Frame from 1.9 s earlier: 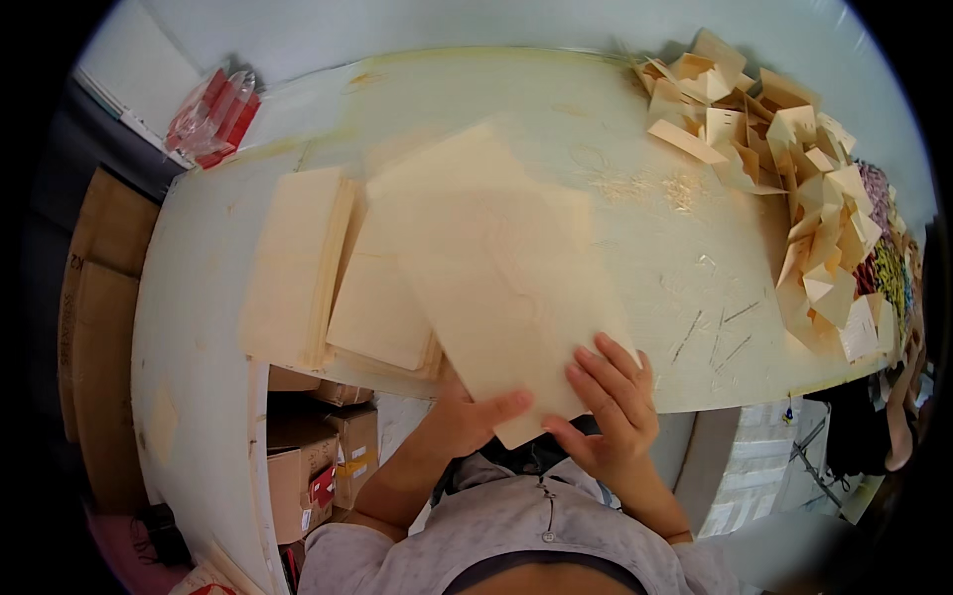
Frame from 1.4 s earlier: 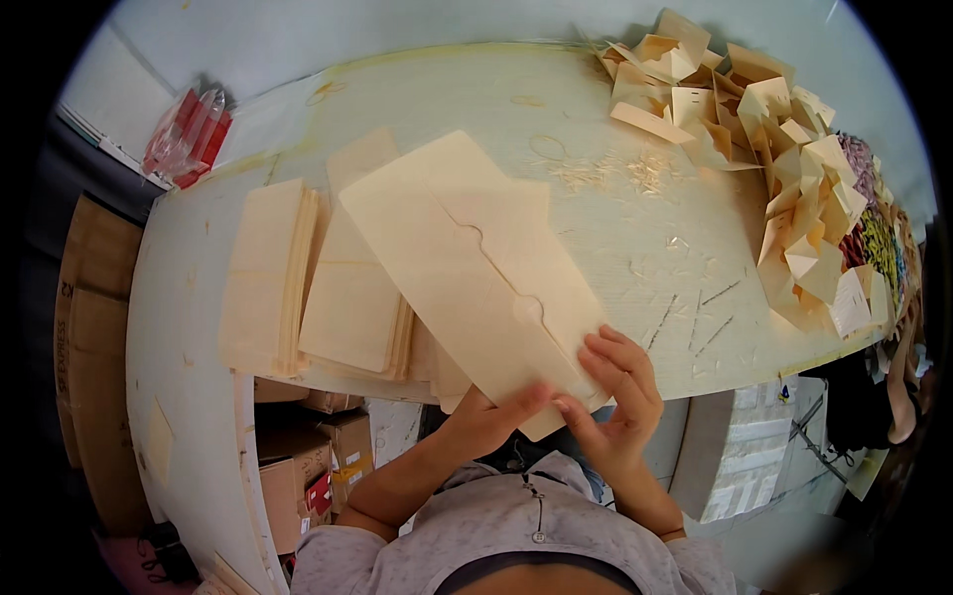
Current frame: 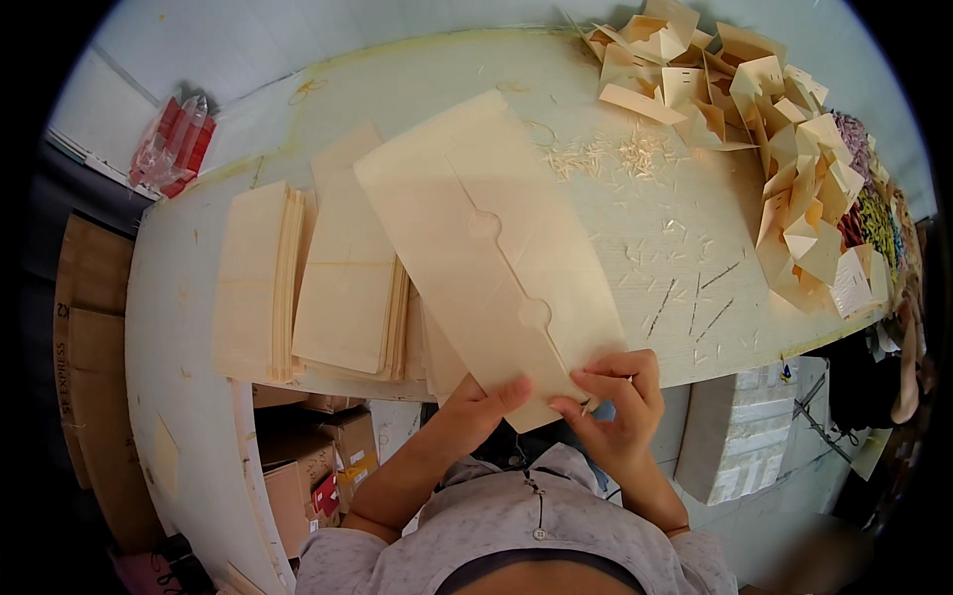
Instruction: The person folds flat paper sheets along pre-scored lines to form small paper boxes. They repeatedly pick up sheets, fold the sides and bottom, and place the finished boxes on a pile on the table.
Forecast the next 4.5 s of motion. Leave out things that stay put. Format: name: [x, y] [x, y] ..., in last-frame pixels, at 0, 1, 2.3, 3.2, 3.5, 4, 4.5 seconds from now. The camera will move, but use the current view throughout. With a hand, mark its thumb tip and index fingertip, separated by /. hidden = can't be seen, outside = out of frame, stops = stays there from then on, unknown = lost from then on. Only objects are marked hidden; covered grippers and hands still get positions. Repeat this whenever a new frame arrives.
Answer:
cream die-cut paper box sheet: [499, 260] [504, 263] [521, 265] [448, 322] [445, 319] [442, 321] [449, 315]
left hand: [522, 378]/[543, 354] [524, 379]/[542, 362] [363, 425]/[454, 345] [488, 377]/[507, 336] [487, 376]/[505, 339] [483, 376]/[506, 339] [486, 368]/[504, 331]
right hand: [553, 400]/[580, 376] [556, 392]/[578, 379] [642, 300]/[684, 253] [559, 384]/[566, 343] [560, 382]/[570, 341] [619, 334]/[657, 285] [571, 382]/[577, 345]

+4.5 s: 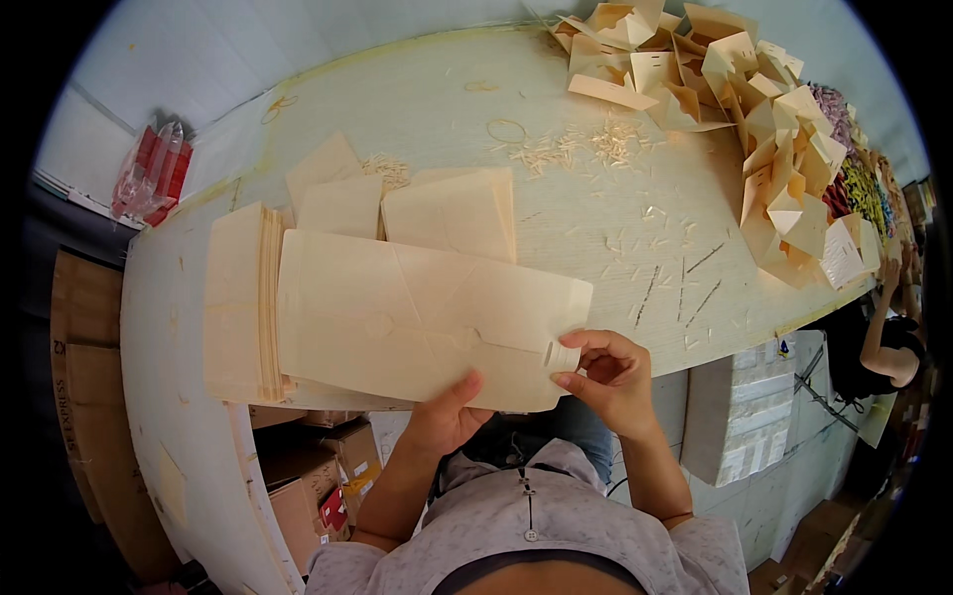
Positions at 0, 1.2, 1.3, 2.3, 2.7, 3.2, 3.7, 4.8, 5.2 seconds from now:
cream die-cut paper box sheet: [429, 323] [434, 315] [432, 314] [448, 328] [463, 337] [484, 354] [485, 319] [476, 324] [412, 400]
left hand: [470, 373]/[486, 334] [481, 369]/[495, 335] [488, 370]/[499, 337] [480, 382]/[487, 358] [508, 379]/[509, 360] [497, 385]/[498, 371] [471, 354]/[474, 341] [429, 415]/[435, 354] [423, 403]/[474, 329]
right hand: [558, 380]/[561, 342] [596, 355]/[648, 293] [596, 349]/[650, 283] [521, 368]/[533, 297] [526, 340]/[512, 299] [548, 345]/[538, 296] [500, 400]/[510, 361] [492, 408]/[505, 390] [451, 455]/[484, 433]

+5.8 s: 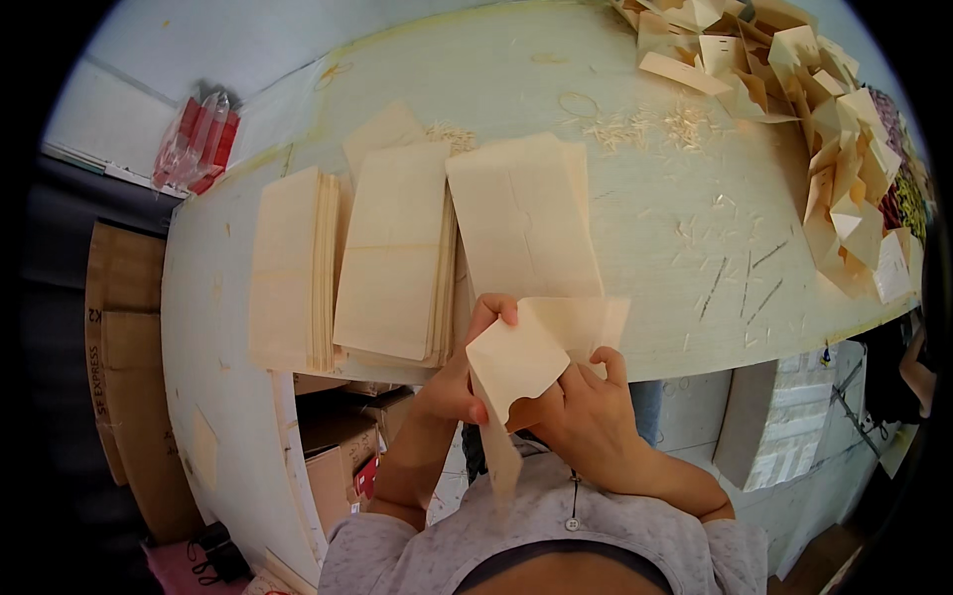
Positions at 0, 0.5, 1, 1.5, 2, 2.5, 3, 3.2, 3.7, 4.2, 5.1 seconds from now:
cream die-cut paper box sheet: [521, 360] [472, 349] [517, 324] [529, 332] [548, 309] [495, 300] [532, 311] [563, 324] [594, 348] [638, 394] hidden
left hand: [482, 419]/[511, 316] [382, 339]/[438, 269] [407, 289]/[465, 254] [468, 266]/[523, 267] [478, 282]/[533, 259] [435, 312]/[472, 251] [492, 319]/[483, 242] [499, 299]/[502, 244] [530, 305]/[540, 285] [599, 346]/[599, 309] [468, 298]/[435, 270]
right hand: [536, 406]/[537, 389] [579, 420]/[593, 401] [525, 437]/[519, 415] [503, 441]/[495, 384] [499, 427]/[507, 373] [533, 430]/[575, 385] [603, 323]/[587, 328] [646, 312]/[624, 326] [662, 340]/[639, 326] [692, 392]/[671, 378] [702, 322]/[714, 296]

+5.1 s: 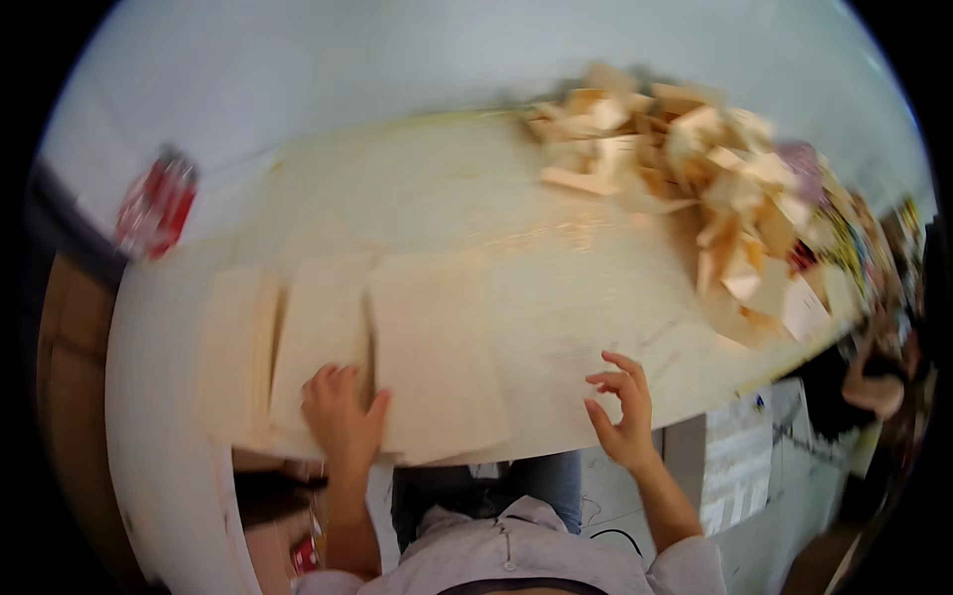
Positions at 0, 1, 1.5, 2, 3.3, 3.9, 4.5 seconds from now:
cream die-cut paper box sheet: [435, 357] [405, 360] [402, 347] [377, 339] [400, 344] [433, 403] [486, 413]
left hand: [381, 396]/[352, 372] [402, 414]/[388, 390] [444, 441]/[465, 423] [454, 445]/[465, 423] [461, 439]/[469, 413] [503, 493]/[502, 462] [456, 454]/[459, 430]
right hand: [590, 402]/[596, 378] [474, 420]/[480, 381] [492, 434]/[498, 399] [485, 443]/[491, 420] [506, 419]/[515, 404] [517, 411]/[535, 354] [472, 448]/[474, 409]

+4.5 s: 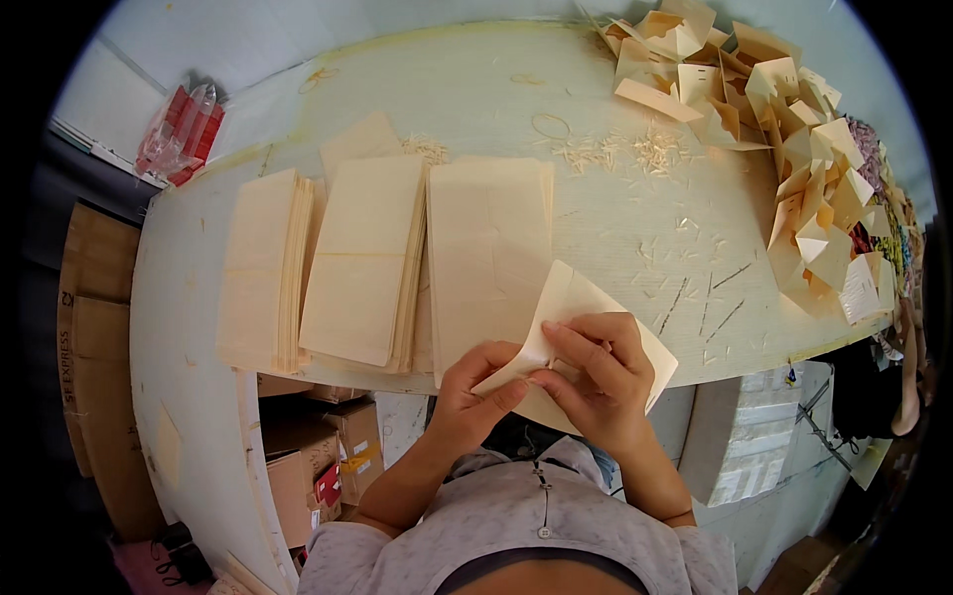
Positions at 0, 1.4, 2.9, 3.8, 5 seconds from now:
cream die-cut paper box sheet: [584, 335] [551, 283] [547, 313] [499, 378] [507, 354]
left hand: [519, 382]/[524, 354] [497, 349]/[507, 313] [498, 367]/[494, 339] [473, 338]/[508, 327] [490, 337]/[500, 306]
right hand: [538, 376]/[552, 330] [620, 344]/[635, 301] [542, 385]/[577, 366] [511, 425]/[513, 397] [490, 445]/[485, 396]

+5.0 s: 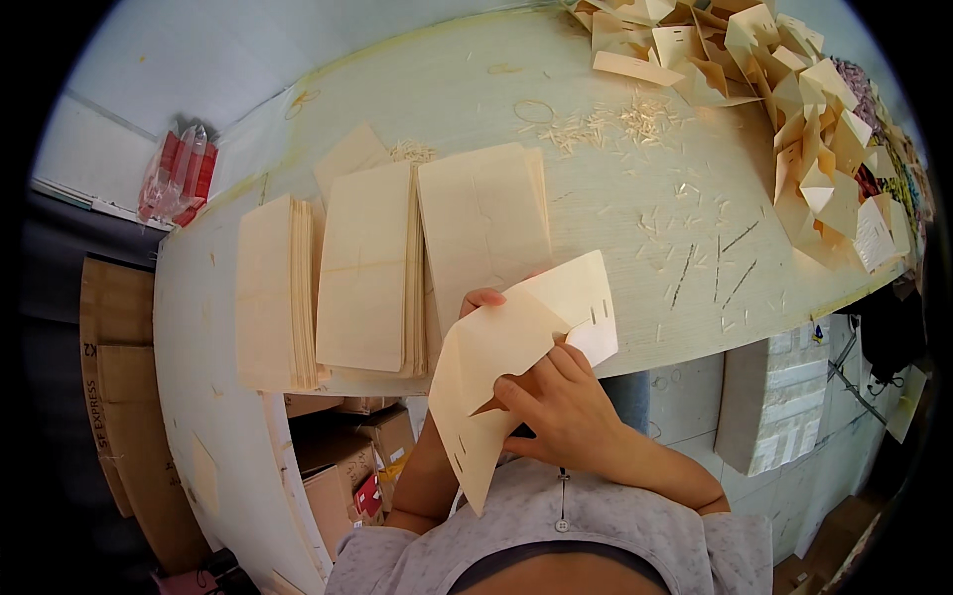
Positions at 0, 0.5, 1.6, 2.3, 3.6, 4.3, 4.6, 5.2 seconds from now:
cream die-cut paper box sheet: [514, 345] [524, 344] [534, 349] [515, 329] [495, 332] [403, 297] [401, 302] [458, 321]
left hand: [493, 330]/[500, 298] [454, 409]/[508, 297] [459, 441]/[497, 331] [419, 377]/[458, 298] [406, 316]/[445, 274] [352, 331]/[393, 282] [366, 318]/[408, 273] [383, 338]/[368, 280]
right hand: [509, 438]/[497, 389] [514, 436]/[503, 402] [504, 428]/[510, 411] [512, 415]/[519, 402] [443, 433]/[415, 360] [449, 396]/[473, 334] [416, 397]/[435, 289] [555, 312]/[533, 311]

